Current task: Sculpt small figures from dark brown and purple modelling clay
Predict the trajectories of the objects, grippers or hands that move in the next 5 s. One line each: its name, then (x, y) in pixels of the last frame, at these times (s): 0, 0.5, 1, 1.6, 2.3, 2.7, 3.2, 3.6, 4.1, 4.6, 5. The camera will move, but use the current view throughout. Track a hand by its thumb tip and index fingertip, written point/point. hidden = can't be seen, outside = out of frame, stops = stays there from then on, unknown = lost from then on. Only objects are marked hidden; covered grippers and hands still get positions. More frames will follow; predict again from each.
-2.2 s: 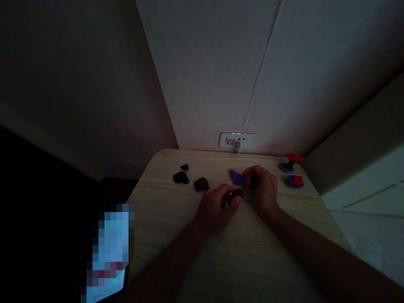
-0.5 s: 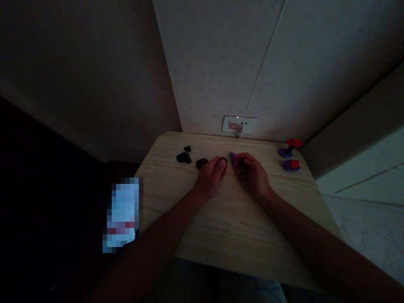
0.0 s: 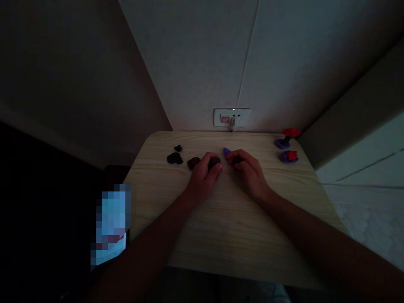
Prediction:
left hand: (222, 163)/(221, 164) (225, 163)/(222, 170) (221, 163)/(220, 159) (223, 163)/(222, 161) (223, 163)/(216, 157) (221, 163)/(218, 158) (221, 162)/(218, 157) (219, 161)/(214, 158) (214, 165)/(210, 161) (221, 164)/(219, 153) (220, 163)/(217, 159)
right hand: (235, 165)/(228, 159) (220, 164)/(215, 156) (222, 167)/(219, 161) (223, 161)/(224, 163) (224, 160)/(225, 159) (224, 160)/(223, 164) (225, 158)/(224, 164) (224, 161)/(221, 154) (220, 166)/(216, 161) (219, 165)/(223, 157) (219, 166)/(221, 162)

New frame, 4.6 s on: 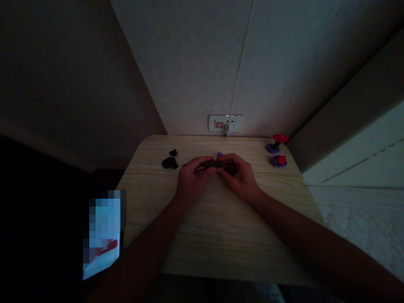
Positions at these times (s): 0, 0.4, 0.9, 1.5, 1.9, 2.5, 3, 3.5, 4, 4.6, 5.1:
larger dark brown clay piece: (211, 164) (209, 168) (210, 166) (210, 168) (201, 174) (205, 175) (195, 173) (198, 172) (201, 171) (203, 171) (217, 193)
small dark brown clay ball: (232, 168) (232, 170) (234, 171) (231, 174) (232, 168) (232, 168) (232, 168) (232, 168) (231, 167) (223, 174) (226, 177)
left hand: (216, 169)/(214, 159) (215, 168)/(212, 164) (215, 169)/(216, 162) (214, 170)/(217, 168) (211, 167)/(207, 182) (205, 156)/(211, 170) (199, 159)/(194, 177) (201, 156)/(195, 178) (199, 156)/(205, 170) (201, 161)/(207, 161) (232, 187)/(220, 202)
right hand: (214, 171)/(218, 162) (214, 172)/(216, 167) (217, 172)/(218, 167) (220, 172)/(213, 169) (240, 163)/(228, 160) (238, 160)/(227, 160) (237, 158)/(226, 160) (236, 156)/(225, 161) (235, 160)/(225, 160) (215, 178)/(214, 170) (216, 180)/(215, 175)

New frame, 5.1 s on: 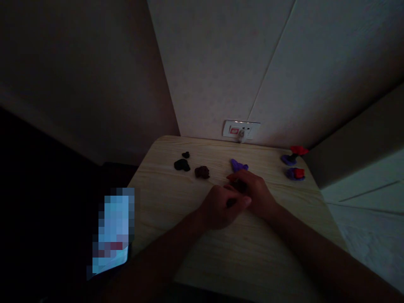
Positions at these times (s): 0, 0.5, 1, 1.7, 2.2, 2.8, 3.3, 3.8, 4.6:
larger dark brown clay piece: (231, 202) (215, 183) (228, 181) (229, 181) (229, 184) (230, 177) stops
small dark brown clay ball: (240, 185) (243, 183) (252, 185) (247, 186) hidden hidden hidden hidden hidden
left hand: (248, 198)/(234, 212) (229, 179)/(217, 190) (238, 186)/(238, 183) (231, 175)/(235, 176) (231, 176)/(236, 177) (231, 176)/(232, 172) (232, 178)/(232, 174) (234, 180)/(228, 170) (233, 182)/(231, 172)
right hand: (229, 187)/(228, 183) (231, 181)/(230, 178) (241, 182)/(236, 174) (235, 184)/(231, 174) (234, 185)/(227, 180) (236, 183)/(232, 172) (236, 184)/(233, 177) (240, 182)/(235, 177) (237, 181)/(238, 185)

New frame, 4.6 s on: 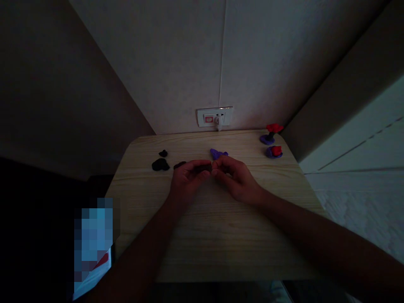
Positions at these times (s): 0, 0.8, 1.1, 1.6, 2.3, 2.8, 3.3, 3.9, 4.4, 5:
right hand: (212, 171)/(215, 175) (213, 170)/(215, 172) (214, 167)/(214, 171) (213, 170)/(216, 173) (214, 172)/(215, 167) (219, 174)/(220, 176) (219, 172)/(212, 163) (218, 171)/(218, 172) (218, 171)/(219, 173) (215, 173)/(215, 172)

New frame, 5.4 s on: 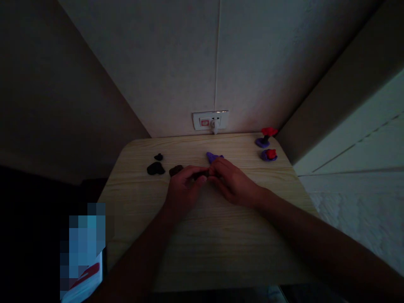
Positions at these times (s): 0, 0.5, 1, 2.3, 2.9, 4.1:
left hand: (206, 177)/(208, 170) (205, 175)/(202, 172) (208, 178)/(206, 175) (207, 177)/(200, 169) (204, 174)/(198, 165) (205, 173)/(202, 165)
right hand: (211, 179)/(212, 181) (212, 178)/(207, 177) (210, 176)/(209, 175) (208, 174)/(204, 169) (207, 178)/(198, 175) (210, 171)/(209, 164)

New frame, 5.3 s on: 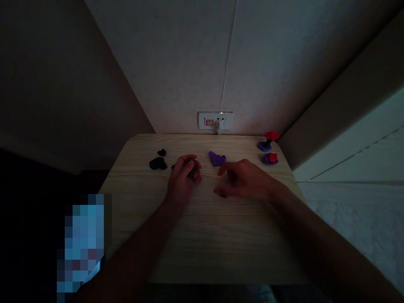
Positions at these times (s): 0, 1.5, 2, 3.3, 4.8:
small dark brown clay ball: (223, 194) (212, 166) (212, 165) (212, 166) (210, 163)
left hand: (196, 161)/(195, 159) (209, 168)/(209, 162) (208, 167)/(208, 162) (210, 172)/(209, 165) (203, 167)/(205, 162)
right hand: (218, 190)/(219, 178) (216, 173)/(211, 160) (215, 172)/(211, 158) (214, 174)/(212, 163) (216, 171)/(215, 152)

